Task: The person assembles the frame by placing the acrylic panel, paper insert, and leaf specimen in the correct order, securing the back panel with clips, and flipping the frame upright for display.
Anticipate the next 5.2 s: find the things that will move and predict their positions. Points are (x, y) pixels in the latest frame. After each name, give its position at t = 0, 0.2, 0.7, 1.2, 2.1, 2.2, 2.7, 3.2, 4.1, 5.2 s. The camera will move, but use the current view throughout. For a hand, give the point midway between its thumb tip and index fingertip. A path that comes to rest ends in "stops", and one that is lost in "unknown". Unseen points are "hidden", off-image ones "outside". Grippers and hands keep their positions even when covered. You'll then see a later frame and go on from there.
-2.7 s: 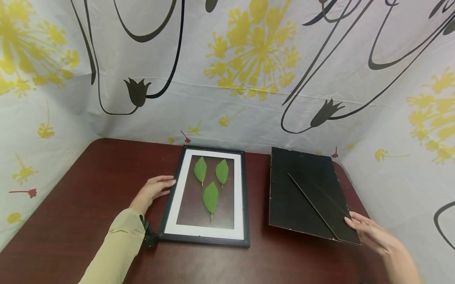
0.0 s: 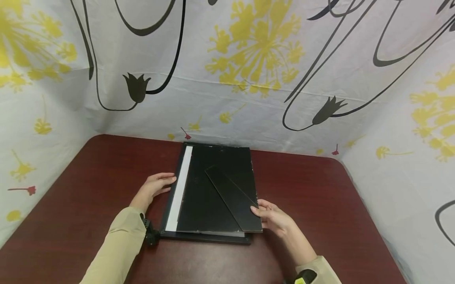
black backing board with stand: (219, 186) (218, 186) (213, 186) stops
right hand: (255, 207) (253, 207) (247, 208) (244, 208) (244, 208) (244, 208) (244, 210) (245, 210) (252, 199) (250, 199)

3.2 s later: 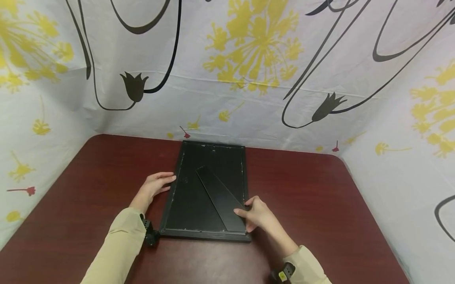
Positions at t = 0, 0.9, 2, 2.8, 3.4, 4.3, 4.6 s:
left hand: (178, 175) (178, 174) (177, 174) (177, 190) (180, 200) (191, 210) (190, 210)
right hand: (244, 208) (252, 197) (250, 197) (250, 198) (250, 194) (250, 188) (250, 189)

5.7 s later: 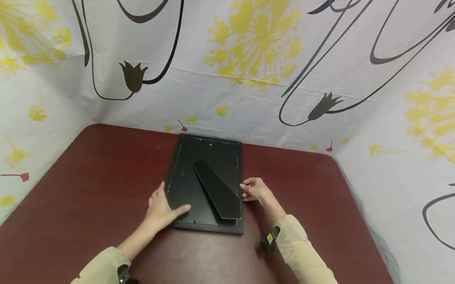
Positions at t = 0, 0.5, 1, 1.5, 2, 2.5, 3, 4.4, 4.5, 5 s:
left hand: (180, 195) (170, 186) (171, 190) (172, 191) (171, 191) (172, 188) (171, 189) (170, 181) (170, 180) (174, 174)
right hand: (245, 185) (246, 185) (246, 185) (246, 185) (246, 185) (246, 185) (245, 186) (246, 186) (246, 185) (248, 170)

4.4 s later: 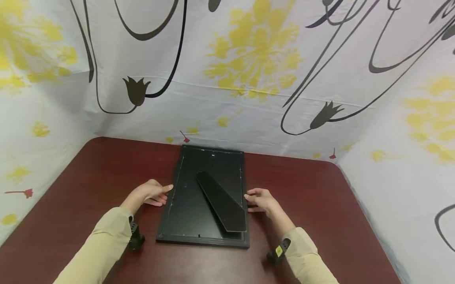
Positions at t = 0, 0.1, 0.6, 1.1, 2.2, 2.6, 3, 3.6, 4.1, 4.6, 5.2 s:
black backing board with stand: (208, 192) (208, 192) (208, 192) (208, 192) (208, 192) (208, 192) (208, 192) (209, 197) (212, 193) (220, 180) (228, 168)
black picture frame with white mat: (208, 193) (208, 193) (208, 193) (208, 193) (208, 193) (208, 193) (208, 193) (209, 198) (212, 193) (220, 180) (228, 167)
left hand: (173, 192) (172, 191) (176, 185) (176, 185) (176, 185) (176, 185) (177, 185) (175, 187) (180, 181) (184, 169) (189, 157)
right hand: (249, 195) (249, 194) (251, 179) (249, 172) (246, 170) (247, 173) (247, 181) (247, 182) (253, 178) (263, 166) (273, 155)

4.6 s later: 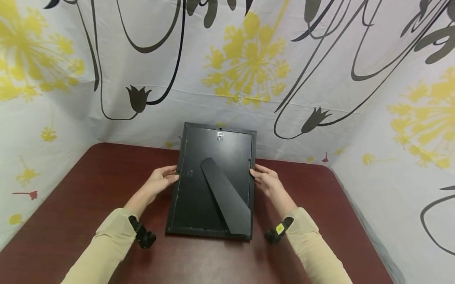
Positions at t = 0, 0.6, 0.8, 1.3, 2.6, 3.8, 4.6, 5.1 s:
black backing board with stand: (215, 179) (222, 167) (224, 162) (228, 156) (227, 150) (225, 153) (224, 156) (224, 161)
black picture frame with white mat: (215, 179) (222, 166) (224, 161) (228, 153) (227, 146) (225, 148) (224, 150) (225, 153)
left hand: (181, 171) (187, 159) (188, 156) (190, 149) (189, 144) (188, 147) (187, 150) (187, 155)
right hand: (257, 168) (266, 157) (269, 153) (272, 146) (269, 155) (250, 183) (248, 193) (246, 199)

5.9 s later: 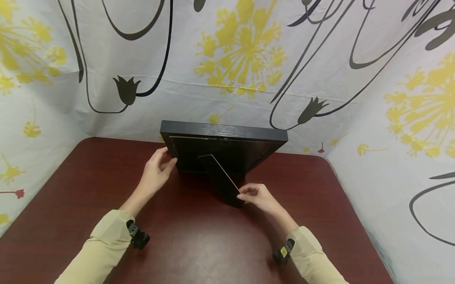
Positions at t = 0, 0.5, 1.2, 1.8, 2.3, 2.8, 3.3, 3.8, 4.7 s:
black backing board with stand: (218, 157) (218, 158) (217, 157) (224, 155) (228, 162) (231, 145) (231, 153) (235, 153) (224, 174)
black picture frame with white mat: (219, 148) (218, 149) (219, 148) (222, 145) (229, 142) (232, 143) (234, 152) (236, 153) (224, 174)
left hand: (180, 153) (178, 154) (179, 155) (187, 171) (212, 180) (238, 183) (213, 175) (194, 169) (185, 164)
right hand: (242, 195) (256, 180) (261, 158) (264, 164) (255, 170) (245, 171) (258, 164) (266, 162) (271, 158)

